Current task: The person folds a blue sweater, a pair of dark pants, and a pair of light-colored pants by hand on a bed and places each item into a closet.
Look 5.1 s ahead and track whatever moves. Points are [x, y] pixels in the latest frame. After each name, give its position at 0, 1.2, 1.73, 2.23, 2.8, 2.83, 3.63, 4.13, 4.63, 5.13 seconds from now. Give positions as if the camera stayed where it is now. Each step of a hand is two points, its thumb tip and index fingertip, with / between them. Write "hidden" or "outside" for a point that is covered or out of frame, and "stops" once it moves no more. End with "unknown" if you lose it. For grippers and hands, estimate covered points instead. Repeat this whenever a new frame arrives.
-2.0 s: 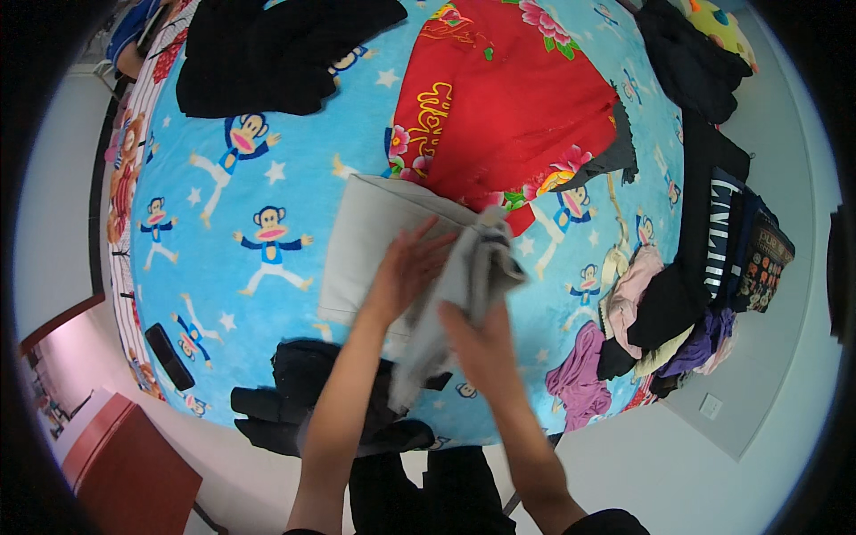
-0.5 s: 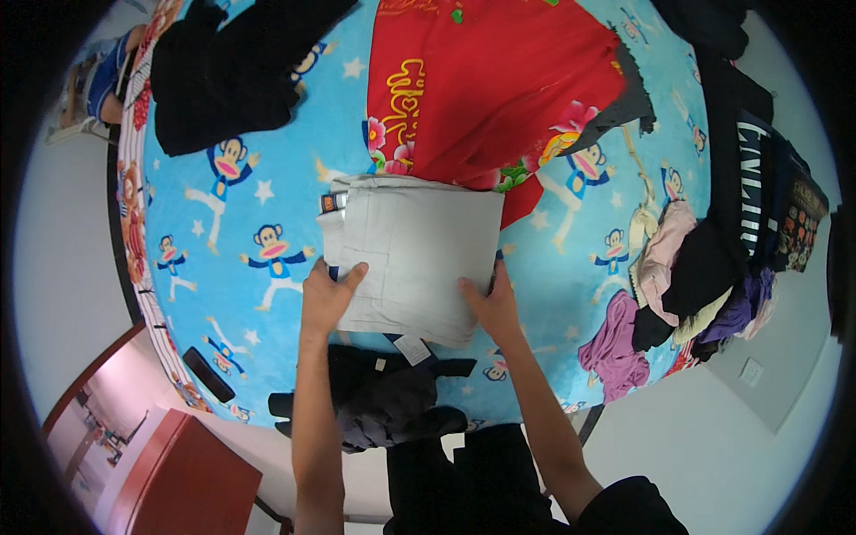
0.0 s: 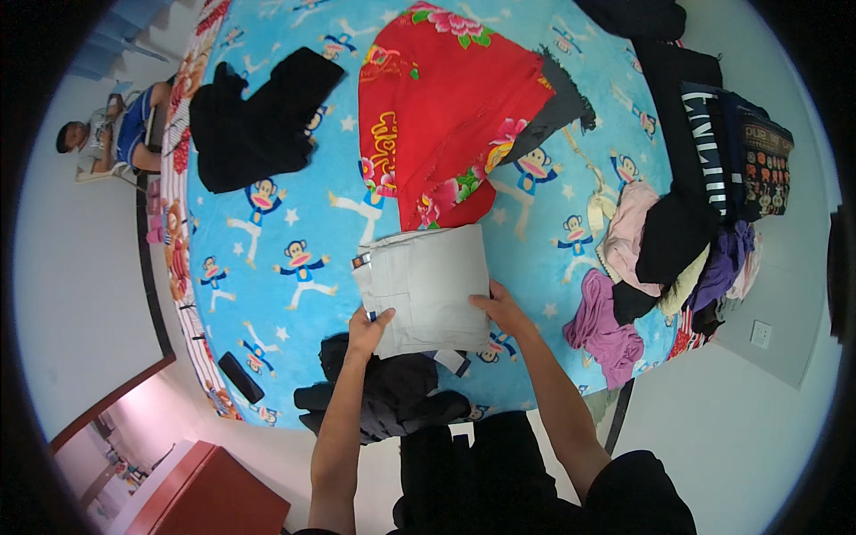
light gray pants: [424, 290] outside outside outside outside outside outside stops
left hand: [393, 308]/[385, 299] outside outside outside outside outside outside outside stops
right hand: [475, 293]/[473, 275] outside outside outside outside outside outside outside outside outside

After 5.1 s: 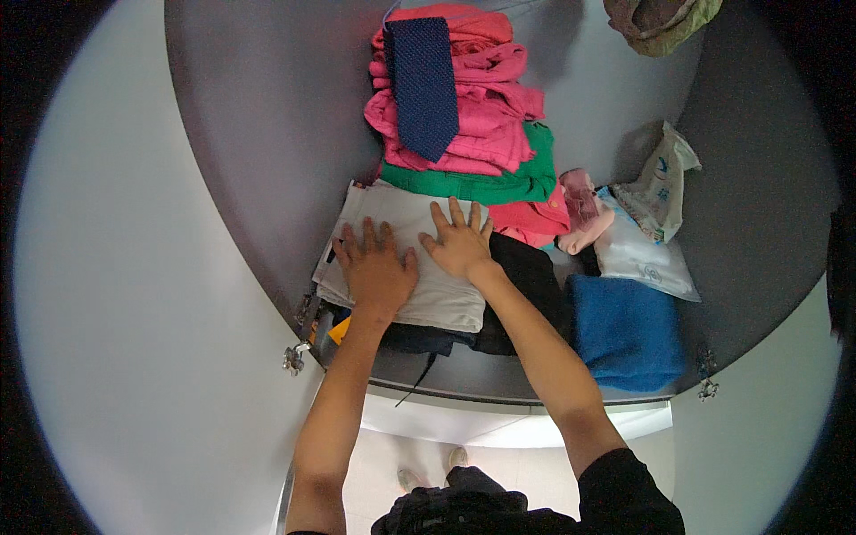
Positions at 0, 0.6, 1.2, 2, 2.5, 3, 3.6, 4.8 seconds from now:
light gray pants: [408, 257] [427, 272] [427, 272] hidden hidden hidden hidden hidden
left hand: [407, 249]/[383, 220] [422, 510]/[416, 497] unknown
right hand: [424, 235]/[438, 202] [397, 503]/[381, 492] unknown

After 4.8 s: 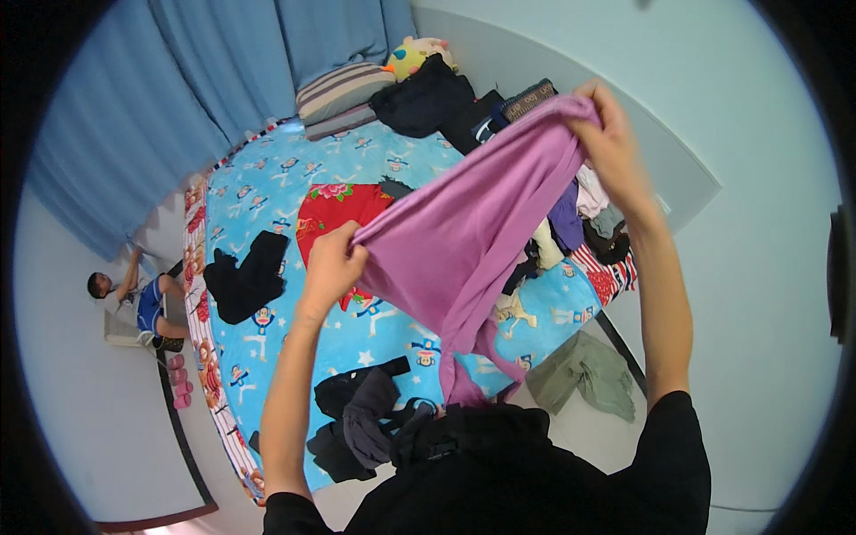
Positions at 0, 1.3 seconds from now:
pinkish-purple pants: [468, 234] [411, 127]
left hand: [358, 244]/[358, 236] outside
right hand: [567, 114]/[571, 109] outside

